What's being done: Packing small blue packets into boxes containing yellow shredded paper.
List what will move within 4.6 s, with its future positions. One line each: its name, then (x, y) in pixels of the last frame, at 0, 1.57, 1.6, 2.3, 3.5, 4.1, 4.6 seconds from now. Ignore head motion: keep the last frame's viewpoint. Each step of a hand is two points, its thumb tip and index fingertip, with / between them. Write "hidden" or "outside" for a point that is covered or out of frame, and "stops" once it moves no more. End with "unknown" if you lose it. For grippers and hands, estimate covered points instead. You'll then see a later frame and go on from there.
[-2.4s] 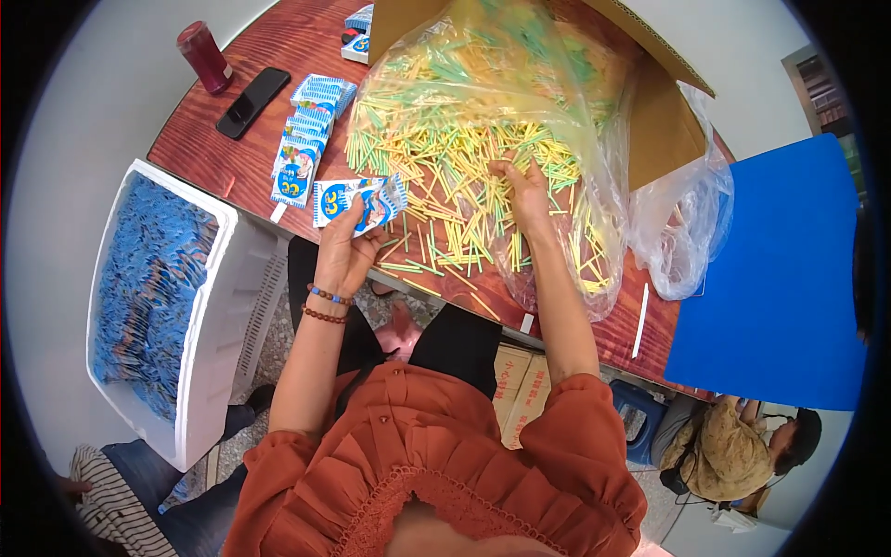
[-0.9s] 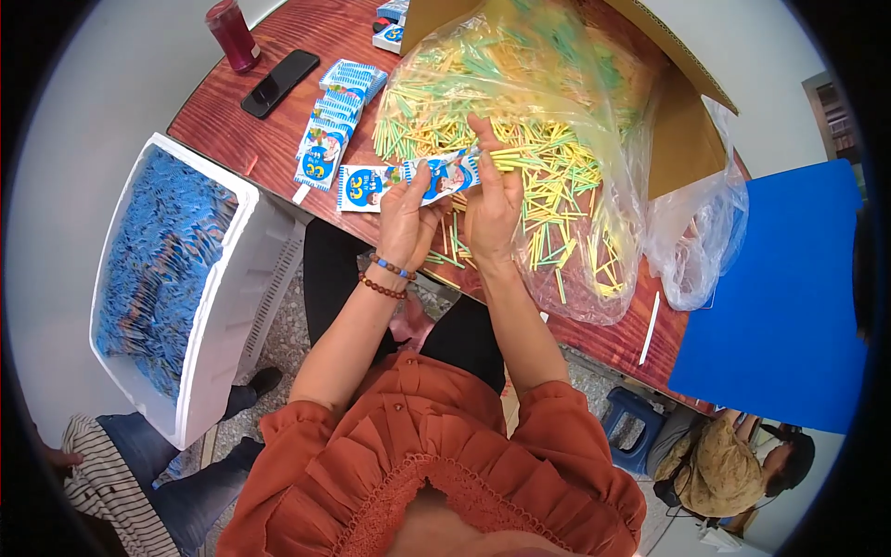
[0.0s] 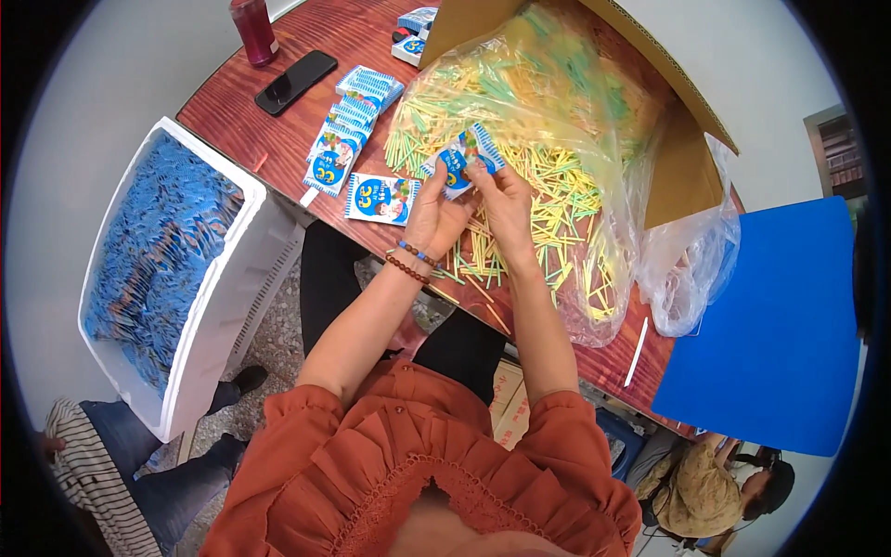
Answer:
small blue and white packet: (464, 157) (322, 170) stops
small blue and white packet: (381, 199) (412, 184) (414, 184) (440, 199) (415, 194) (442, 188) (501, 167)
bunch of yellow and green sticks: hidden hidden hidden hidden hidden (547, 194) (521, 187)
left hand: (438, 164)/(454, 157) (400, 167)/(401, 168) (403, 169)/(405, 170) (413, 186)/(424, 189) (389, 186)/(399, 190) (418, 182)/(428, 186) (472, 158)/(489, 160)
right hand: (478, 163)/(474, 152) (430, 183)/(429, 180) (431, 185)/(430, 181) (461, 218)/(458, 200) (541, 171)/(548, 177) (553, 180)/(540, 178) (514, 190)/(507, 189)

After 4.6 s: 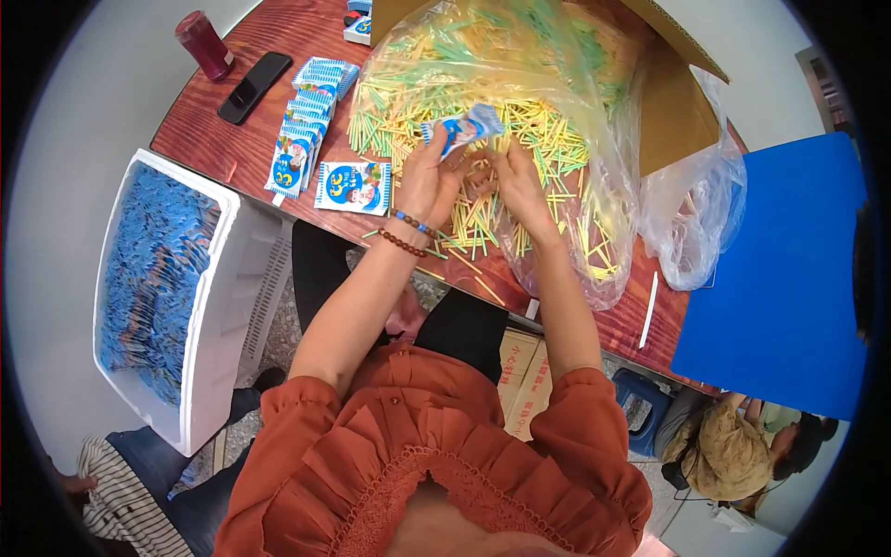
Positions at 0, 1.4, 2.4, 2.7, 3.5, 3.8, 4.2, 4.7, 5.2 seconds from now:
small blue and white packet: (462, 130) (400, 139) (373, 126) (344, 128) (355, 150) (357, 150) (367, 156) (369, 157) (354, 156)
bunch of yellow and green sticks: (497, 148) (453, 117) hidden hidden hidden hidden hidden hidden hidden
few thin yellow sticks: hidden hidden hidden hidden hidden hidden hidden (487, 133) (375, 119)
left hand: (436, 125)/(456, 125) (373, 139)/(395, 129) (366, 139)/(371, 125) (325, 145)/(337, 134) (334, 148)/(353, 139) (333, 147)/(352, 138) (342, 152)/(359, 145) (341, 154)/(360, 145) (321, 156)/(341, 143)
right hand: (490, 152)/(483, 152) (449, 105)/(440, 95) (395, 116)/(391, 114) (458, 110)/(453, 109) (486, 147)/(491, 148) (473, 163)/(476, 161) (481, 164)/(482, 160) (482, 131)/(485, 133) (381, 122)/(383, 117)

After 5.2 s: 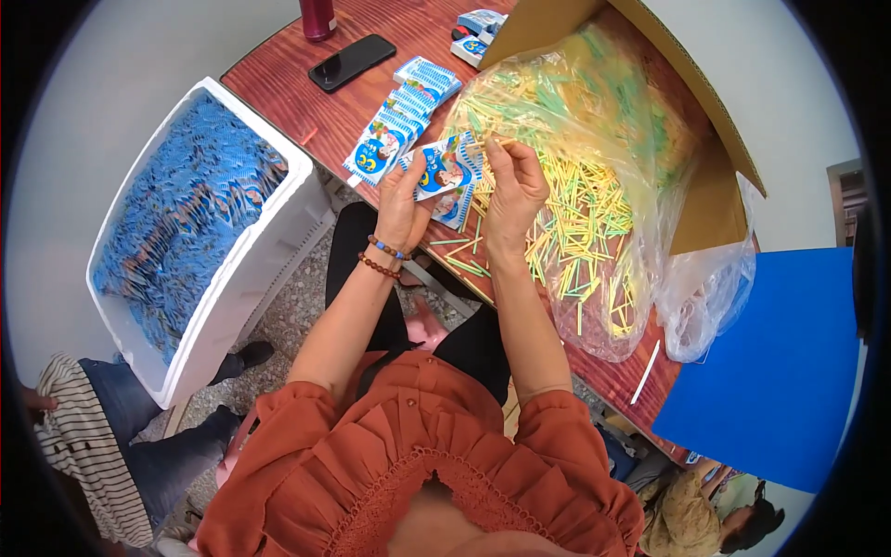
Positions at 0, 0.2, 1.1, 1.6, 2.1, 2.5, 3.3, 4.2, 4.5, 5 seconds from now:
small blue and white packet: (447, 166) (437, 161) (407, 131) (378, 154) stops
small blue and white packet: (452, 206) (452, 206) (452, 206) (452, 206) (435, 190) (453, 184) (478, 194) (496, 213) (510, 222) (498, 218)
left hand: (416, 154)/(437, 149) (406, 152)/(425, 143) (374, 141)/(398, 125) (329, 164)/(326, 159) (379, 175)/(370, 156) (439, 171)/(430, 157) (462, 176)/(466, 183) (483, 189)/(485, 197) (494, 192)/(493, 202) (494, 197)/(494, 210)
right hand: (495, 147)/(497, 143) (475, 142)/(477, 137) (429, 128)/(433, 115) (388, 140)/(392, 138) (458, 190)/(473, 183) (469, 178)/(466, 173) (537, 202)/(530, 196) (502, 244)/(508, 238) (513, 254)/(520, 259) (500, 245)/(505, 253)

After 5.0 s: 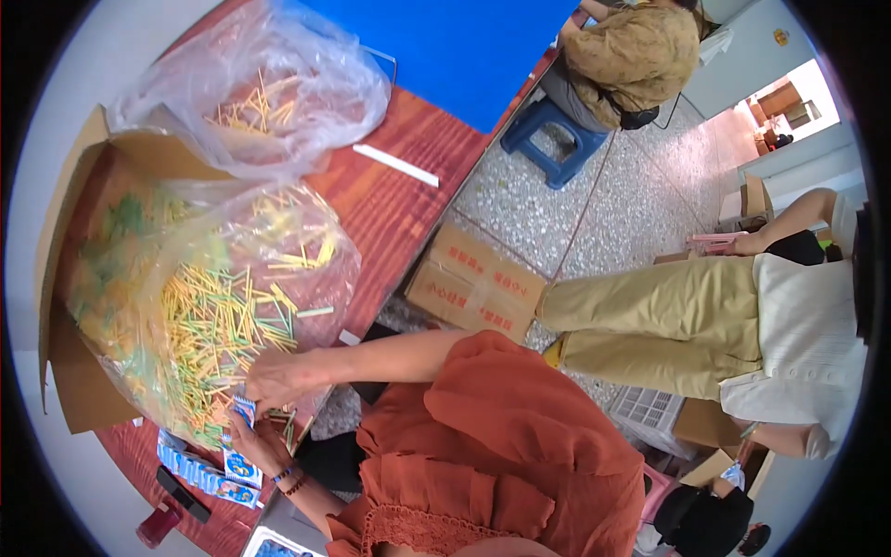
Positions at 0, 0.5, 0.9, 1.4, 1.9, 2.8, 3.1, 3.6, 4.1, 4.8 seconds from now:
small blue and white packet: (242, 414) (227, 441) (230, 463) (231, 467) (235, 466) (228, 434) (221, 434) (215, 442) (202, 466) (243, 496)
bunch of yellow and green sticks: hidden hidden hidden hidden hidden (207, 343) (191, 396) (194, 415) hidden hidden
left hand: (229, 411)/(240, 401) (229, 438)/(233, 429) (236, 462)/(243, 452) (238, 465)/(242, 454) (240, 465)/(243, 453) (230, 433)/(236, 423) (223, 436)/(227, 425) (213, 436)/(212, 417) (212, 462)/(205, 450) (262, 493)/(255, 498)
right hand: (261, 418)/(269, 397) (247, 332)/(247, 334) (185, 306)/(188, 300) (187, 262)/(176, 269) (190, 267)/(183, 270) (192, 335)/(193, 345) (176, 394)/(174, 392) (189, 419)/(185, 417) (202, 446)/(192, 437) (212, 438)/(206, 428)

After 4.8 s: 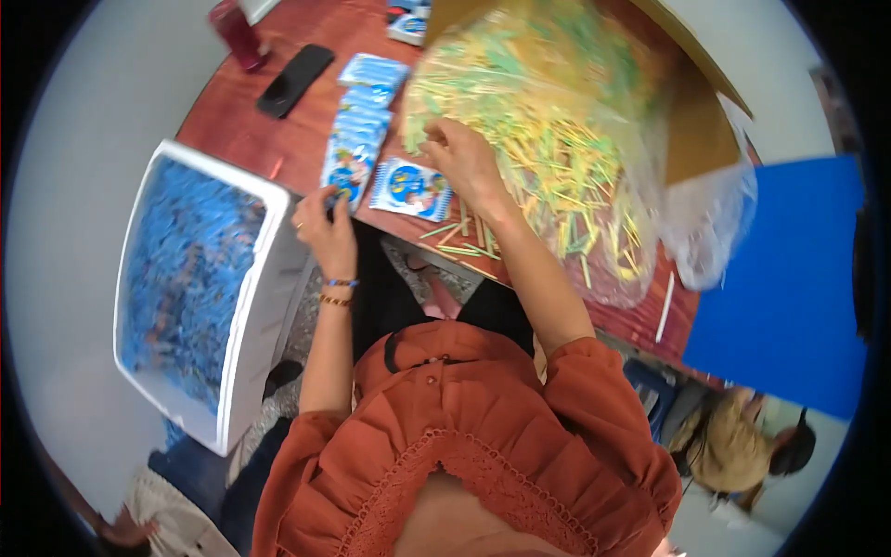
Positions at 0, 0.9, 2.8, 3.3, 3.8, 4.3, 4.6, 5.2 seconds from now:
small blue and white packet: (411, 189) (452, 169) (462, 186) (501, 151) (507, 141) (471, 139) (481, 149) (490, 149)
bunch of yellow and green sticks: hidden hidden hidden (550, 183) (532, 169) (562, 156) (547, 142) hidden
left hand: (344, 199)/(335, 188) (438, 154)/(430, 147) (432, 167)/(442, 179) (472, 137)/(486, 140) (478, 124)/(499, 131) (441, 132)/(458, 132) (452, 139)/(469, 135) (459, 138)/(476, 131)
right hand: (434, 145)/(440, 136) (465, 166)/(463, 167) (607, 145)/(608, 136) (561, 165)/(552, 158) (540, 153)/(526, 153) (565, 148)/(519, 139) (548, 131)/(507, 112) (525, 124)/(518, 100)

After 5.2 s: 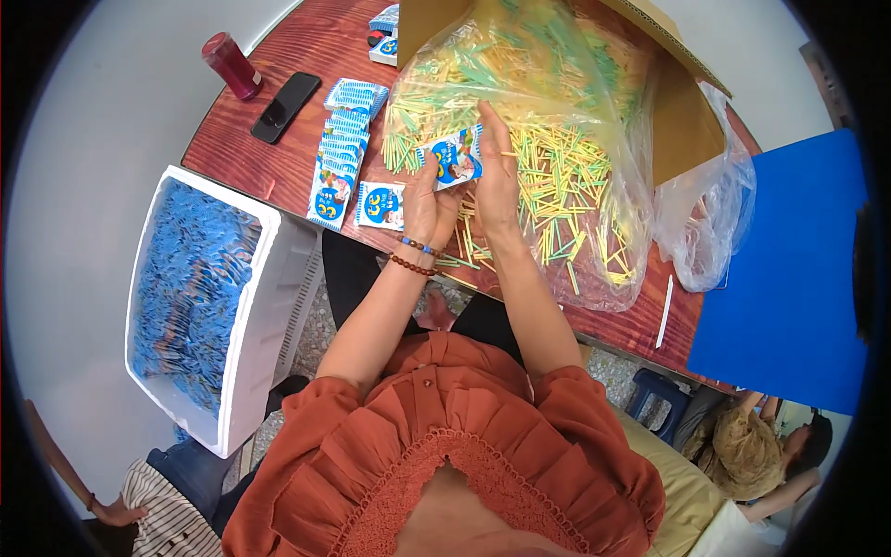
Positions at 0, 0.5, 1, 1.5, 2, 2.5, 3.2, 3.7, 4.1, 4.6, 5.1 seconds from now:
small blue and white packet: (452, 159) (451, 152) (366, 158) (327, 197) (338, 172) (335, 195) stops
small blue and white packet: (381, 206) (381, 206) (381, 206) (381, 206) (400, 195) (442, 188) (465, 193) (471, 194) (473, 199) (454, 195) (456, 192)
left hand: (428, 151)/(446, 144) (427, 145)/(447, 134) (331, 175)/(344, 167) (328, 215)/(318, 207) (356, 185)/(350, 176) (418, 171)/(420, 168) (423, 169)/(438, 173) (436, 171)/(447, 177) (430, 175)/(444, 188) (418, 178)/(434, 185) (418, 176)/(432, 182)
right hand: (484, 130)/(480, 108) (471, 127)/(466, 108) (394, 145)/(389, 147) (395, 161)/(402, 152) (424, 183)/(436, 183) (451, 178)/(449, 181) (482, 208)/(479, 195) (463, 218)/(463, 197) (475, 218)/(469, 200) (559, 143)/(565, 132) (568, 145)/(569, 140)

